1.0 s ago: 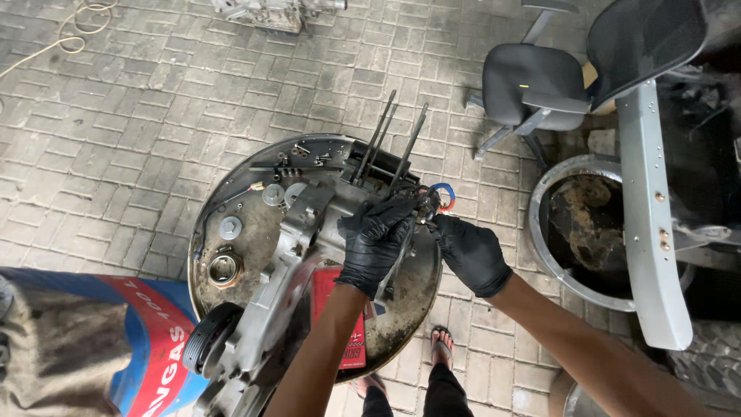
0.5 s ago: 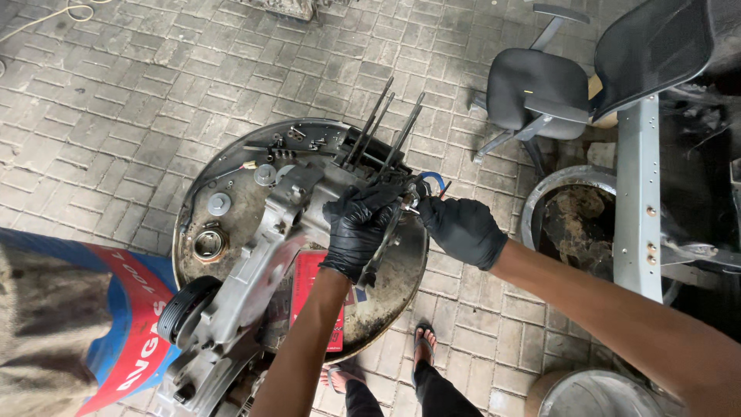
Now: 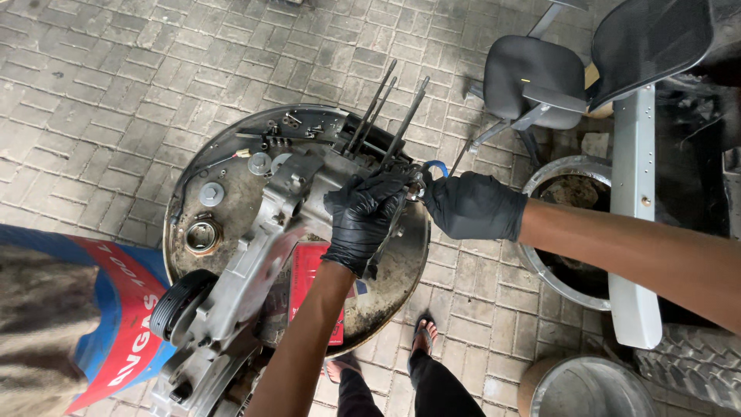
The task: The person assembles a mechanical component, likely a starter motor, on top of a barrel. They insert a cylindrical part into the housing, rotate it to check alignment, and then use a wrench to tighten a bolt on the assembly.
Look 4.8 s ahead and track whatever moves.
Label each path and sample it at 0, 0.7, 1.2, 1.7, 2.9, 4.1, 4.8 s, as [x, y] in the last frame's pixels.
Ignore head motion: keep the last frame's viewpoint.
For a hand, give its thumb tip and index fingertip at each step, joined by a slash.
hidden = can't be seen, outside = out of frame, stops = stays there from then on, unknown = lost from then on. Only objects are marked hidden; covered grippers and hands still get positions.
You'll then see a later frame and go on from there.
thin metal hex key wrench: [456, 163] [466, 138] [463, 155] [461, 174] [394, 244] [409, 249] [387, 242]
left hand: [363, 183]/[375, 174] [364, 184]/[377, 172] [367, 170]/[378, 157] [407, 186]/[400, 183] [409, 222]/[401, 178] [404, 222]/[403, 182] [418, 225]/[396, 191]
right hand: [439, 200]/[435, 189] [431, 183]/[432, 180] [423, 185]/[428, 180] [454, 191]/[448, 180] [419, 203]/[403, 209] [431, 202]/[419, 210] [424, 201]/[412, 209]

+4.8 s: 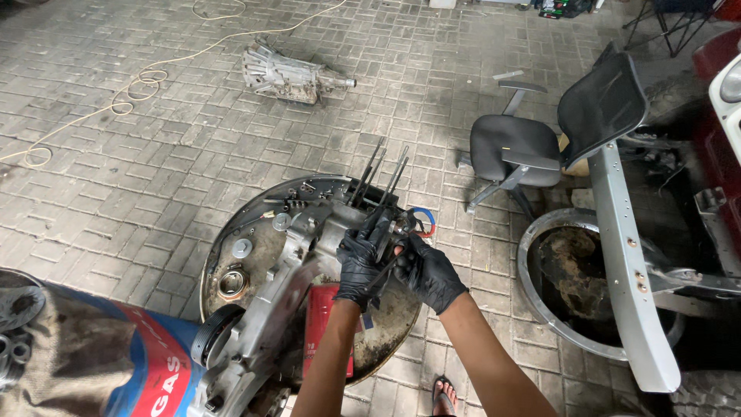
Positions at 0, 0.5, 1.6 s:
thin metal hex key wrench: [383, 272] [386, 270] [411, 234]

